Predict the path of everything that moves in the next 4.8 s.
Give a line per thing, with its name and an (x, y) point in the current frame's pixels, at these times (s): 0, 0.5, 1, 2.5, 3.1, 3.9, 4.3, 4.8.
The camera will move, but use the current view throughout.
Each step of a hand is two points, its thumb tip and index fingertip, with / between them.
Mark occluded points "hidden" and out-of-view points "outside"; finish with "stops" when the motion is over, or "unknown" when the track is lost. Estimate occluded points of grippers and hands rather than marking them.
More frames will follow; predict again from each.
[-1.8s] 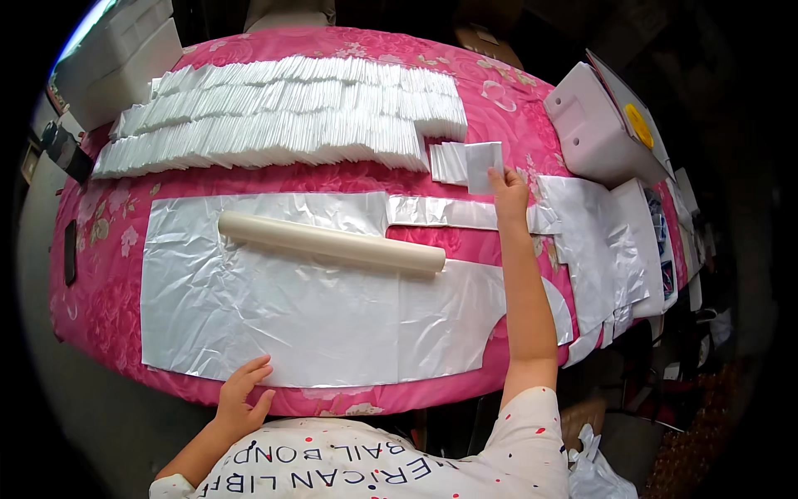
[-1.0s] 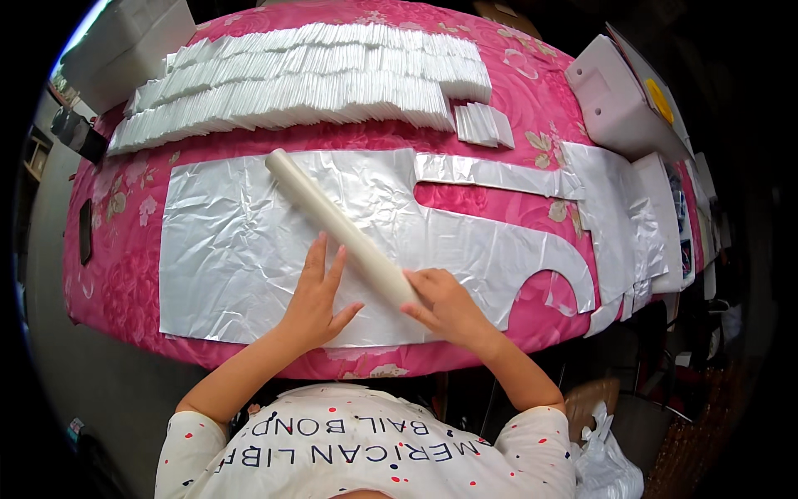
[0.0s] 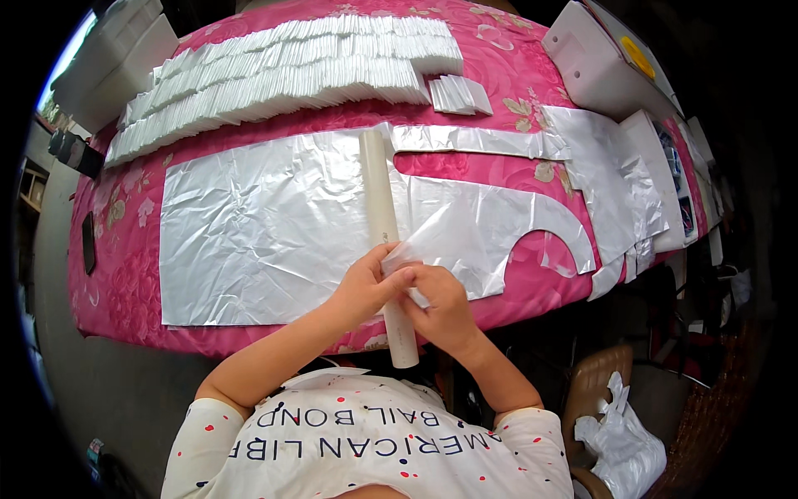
cream plastic tube: (387, 243) (391, 242) (390, 247) (386, 245) (362, 247) (189, 254) (176, 267) (264, 258)
white plastic apron: (349, 231) (292, 236) (281, 228) (256, 228) (256, 231) (184, 241) (175, 240) (260, 226)
left hand: (410, 272)/(410, 254) (183, 249)/(181, 232) (374, 264)/(368, 223) (357, 236)/(353, 202) (289, 151)/(308, 146) (213, 342)/(176, 321) (195, 351)/(215, 324) (256, 318)/(272, 320)
right hand: (401, 294)/(402, 281) (390, 349)/(422, 339) (389, 350)/(419, 349) (264, 269)/(250, 228) (349, 291)/(334, 249) (173, 277)/(159, 250) (152, 243)/(163, 227) (238, 221)/(259, 202)

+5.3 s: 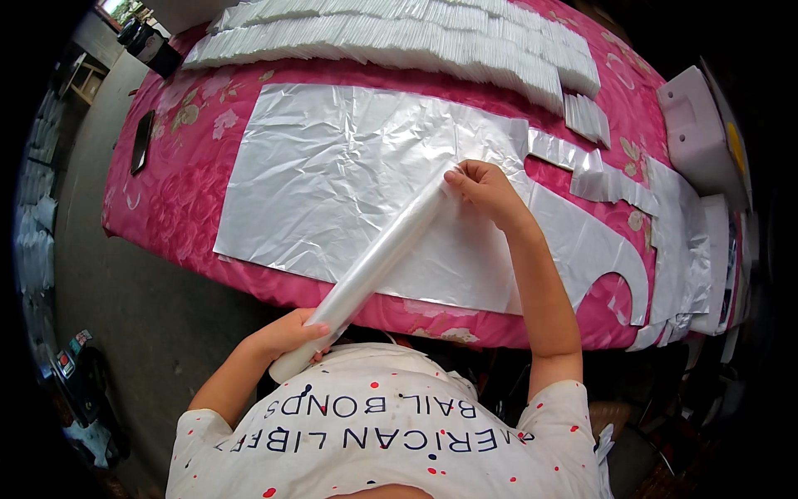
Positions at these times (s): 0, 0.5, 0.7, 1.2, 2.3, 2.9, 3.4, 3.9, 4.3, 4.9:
cream plastic tube: (372, 269) (356, 301) (337, 331) (413, 231) (444, 133) (445, 140) stops
white plastic apron: (387, 252) (469, 216) (481, 219) (439, 216) (430, 230) (419, 253) (431, 199) (434, 204) (434, 230) (421, 213)
left hand: (330, 328)/(338, 329) (282, 366)/(294, 359) (276, 365)/(286, 349) (403, 305)/(420, 259) (397, 327)/(424, 301) (394, 325)/(418, 258) (414, 248)/(412, 197) (415, 254)/(428, 210) (401, 261)/(425, 233) (405, 229)/(404, 201)
right hand: (447, 172)/(446, 181) (540, 159)/(537, 163) (551, 160)/(548, 163) (472, 142)/(474, 144) (480, 172)/(469, 142) (436, 273)/(422, 252) (446, 226)/(444, 236) (443, 236)/(441, 200) (450, 240)/(436, 225) (442, 223)/(441, 225)

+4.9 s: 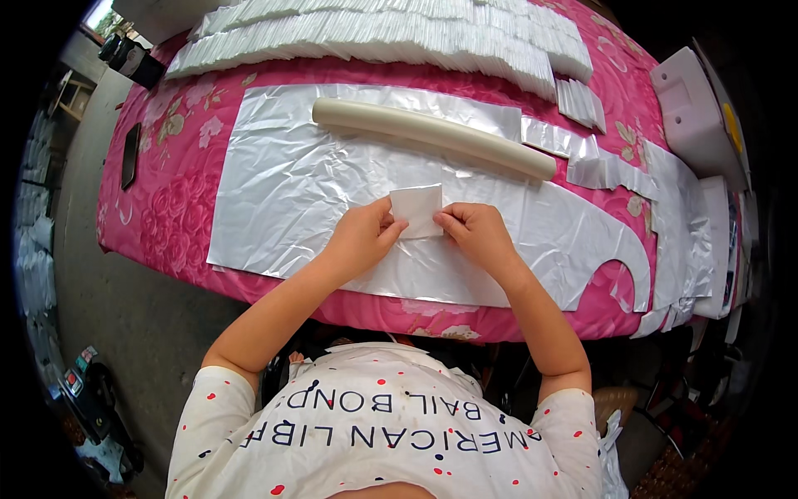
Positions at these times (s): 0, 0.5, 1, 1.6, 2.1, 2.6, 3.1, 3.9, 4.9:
cream plastic tube: (436, 131) (436, 131) (436, 131) (436, 131) (436, 131) (436, 131) (430, 140) (496, 232) (480, 235)
white plastic apron: (416, 211) (421, 199) (425, 196) (398, 232) (391, 283) (592, 114) (602, 112) stops
white plastic apron: (408, 196) (408, 196) (408, 196) (408, 196) (408, 196) (408, 196) (408, 196) (426, 199) (367, 191)
left hand: (401, 227)/(399, 199) (407, 220)/(404, 171) (449, 240)/(424, 167) (334, 302)/(342, 300) (351, 314)/(353, 293) (366, 305)/(372, 274) (399, 263)/(408, 219) (488, 312)/(505, 262) (402, 233)/(421, 199)
right hand: (439, 219)/(438, 221) (436, 198)/(445, 219) (438, 205)/(448, 215) (357, 238)/(365, 192) (413, 271)/(413, 265) (604, 123)/(609, 121) (499, 189)/(506, 164) (631, 270)/(635, 265) (459, 328)/(479, 327)

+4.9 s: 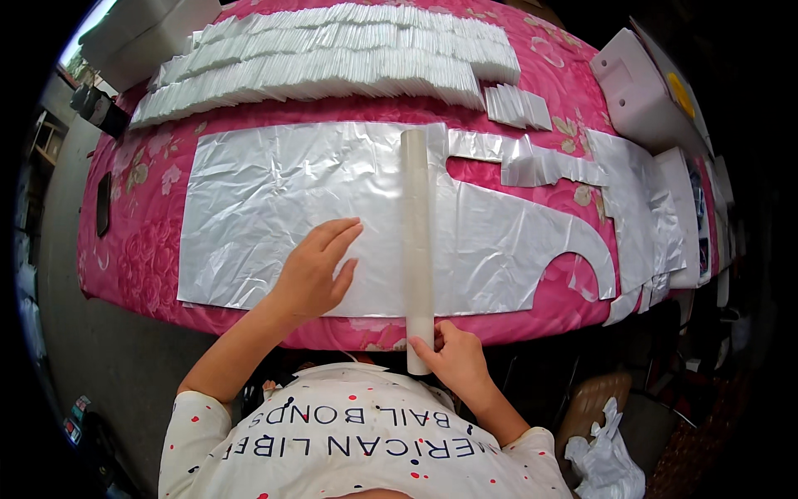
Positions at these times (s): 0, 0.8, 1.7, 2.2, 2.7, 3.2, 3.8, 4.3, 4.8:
cream plastic tube: (418, 249) (420, 251) (420, 251) (420, 251) (419, 250) (311, 241) (225, 230) (219, 236) (315, 287)
white plastic apron: (318, 222) (313, 221) (304, 216) (301, 216) (299, 215) (274, 220) (245, 208) (253, 195) (339, 258)
left hand: (342, 256)/(353, 223) (397, 263)/(402, 219) (402, 257)/(404, 217) (393, 238)/(394, 198) (385, 136)/(406, 153) (251, 183)/(257, 166) (238, 322)/(199, 294) (198, 348)/(264, 314) (293, 337)/(302, 331)
right hand: (412, 341)/(435, 338) (531, 137)/(520, 125) (247, 161)/(246, 131) (246, 289)/(226, 245) (429, 268)/(428, 223) (264, 345)/(242, 309) (210, 246)/(194, 218) (204, 191)/(206, 183) (353, 171)/(361, 166)

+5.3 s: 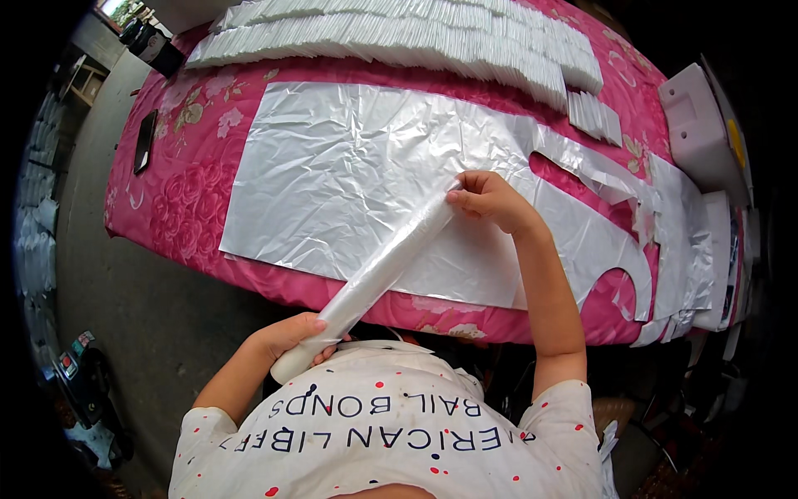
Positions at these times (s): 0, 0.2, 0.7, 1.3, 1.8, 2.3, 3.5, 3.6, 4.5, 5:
cream plastic tube: (372, 279) (370, 283) (368, 340) (422, 231) (423, 237) (529, 201) (469, 140) stops
white plastic apron: (389, 259) (387, 266) (487, 216) (453, 212) (444, 204) (441, 219) (435, 245) (435, 244) (450, 193) (453, 209)
left hand: (324, 328)/(347, 338) (328, 349)/(348, 340) (283, 363)/(301, 344) (404, 321)/(429, 274) (416, 343)/(431, 287) (415, 335)/(437, 285) (410, 325)/(431, 249) (410, 323)/(431, 238) (430, 259)/(439, 211) (418, 242)/(441, 219)
right hand: (449, 190)/(450, 196) (461, 190)/(465, 196) (560, 155)/(559, 160) (491, 143)/(493, 147) (445, 248)/(446, 206) (536, 236)/(549, 205) (448, 263)/(430, 244) (449, 262)/(432, 243) (459, 214)/(473, 182) (471, 219)/(452, 205)

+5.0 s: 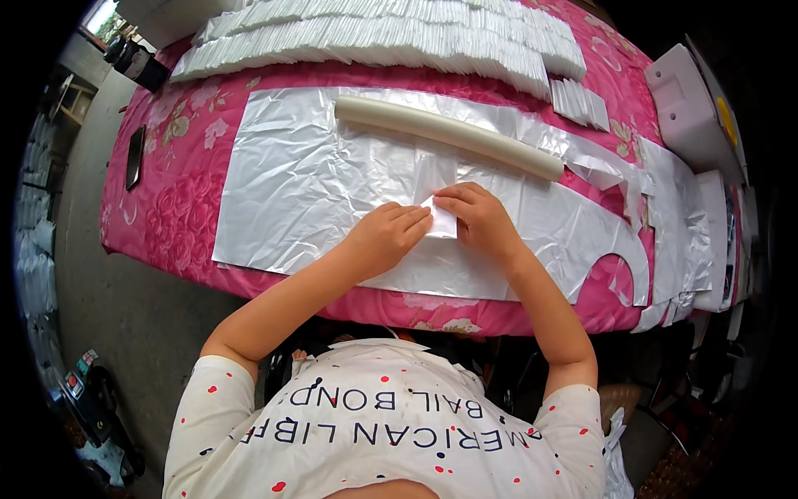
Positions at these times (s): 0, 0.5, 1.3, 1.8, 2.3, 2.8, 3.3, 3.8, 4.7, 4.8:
cream plastic tube: (451, 132) (451, 132) (451, 132) (451, 132) (451, 132) (451, 132) (437, 202) (482, 227) (477, 230) (473, 230)
white plastic apron: (439, 205) (423, 204) (423, 214) (374, 265) (425, 254) (593, 108) (614, 126) stops
white plastic apron: (407, 191) (407, 191) (407, 191) (407, 191) (407, 191) (407, 191) (407, 191) (443, 203) (370, 191) (370, 189)
left hand: (407, 240)/(428, 215) (414, 225)/(400, 194) (452, 254)/(433, 180) (331, 321)/(344, 327) (356, 310)/(358, 286) (381, 302)/(388, 277) (450, 250)/(449, 186) (490, 285)/(504, 238) (264, 199)/(269, 187) (248, 180)/(257, 158)
right hand: (459, 214)/(438, 201) (444, 213)/(445, 219) (450, 233)/(462, 215) (336, 278)/(341, 227) (434, 252)/(438, 244) (585, 110)/(597, 102) (466, 283)/(470, 241) (631, 263)/(637, 254) (476, 327)/(501, 315) (456, 336)/(477, 333)

